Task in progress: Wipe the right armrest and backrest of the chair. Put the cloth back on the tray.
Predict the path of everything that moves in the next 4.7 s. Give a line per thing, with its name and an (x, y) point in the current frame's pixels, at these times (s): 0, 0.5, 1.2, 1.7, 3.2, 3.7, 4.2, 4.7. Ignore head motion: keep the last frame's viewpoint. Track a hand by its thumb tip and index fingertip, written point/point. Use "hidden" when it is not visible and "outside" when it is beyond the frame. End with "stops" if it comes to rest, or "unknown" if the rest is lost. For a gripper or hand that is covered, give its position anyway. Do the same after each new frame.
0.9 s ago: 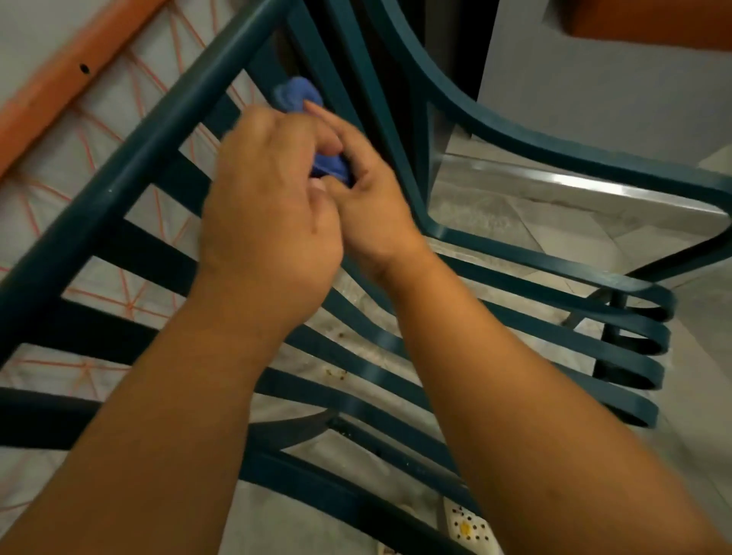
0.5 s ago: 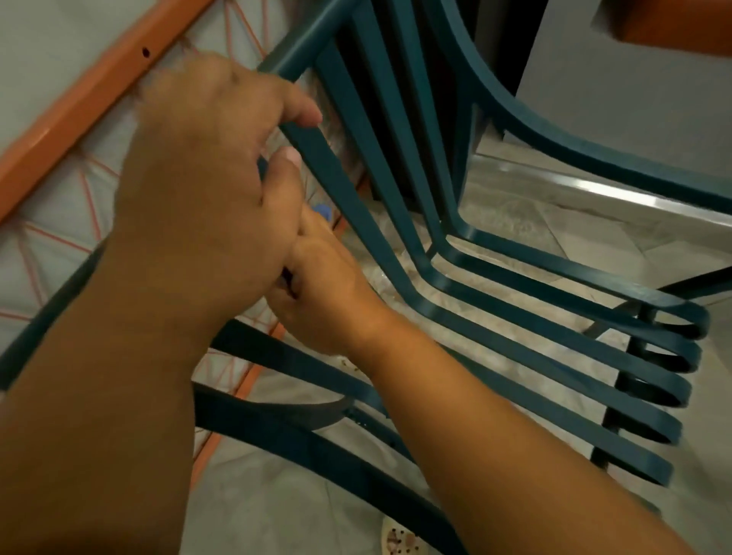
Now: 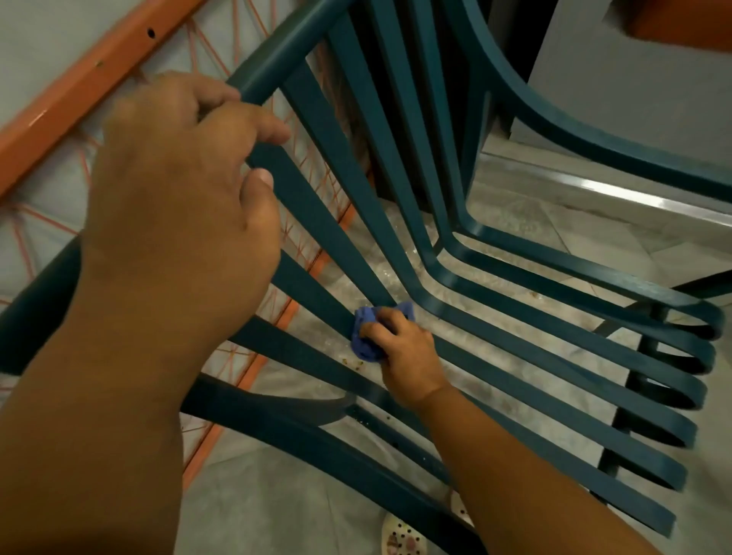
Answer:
blue cloth: (377, 330) (374, 339) (489, 415) (546, 442) hidden hidden hidden hidden
left hand: (255, 166)/(268, 122) (326, 297)/(350, 260) (371, 341)/(374, 296) (497, 394)/(493, 323) unknown
right hand: (379, 350)/(358, 323) (381, 346)/(372, 322) (480, 413)/(478, 399) (588, 432)/(535, 389) unknown

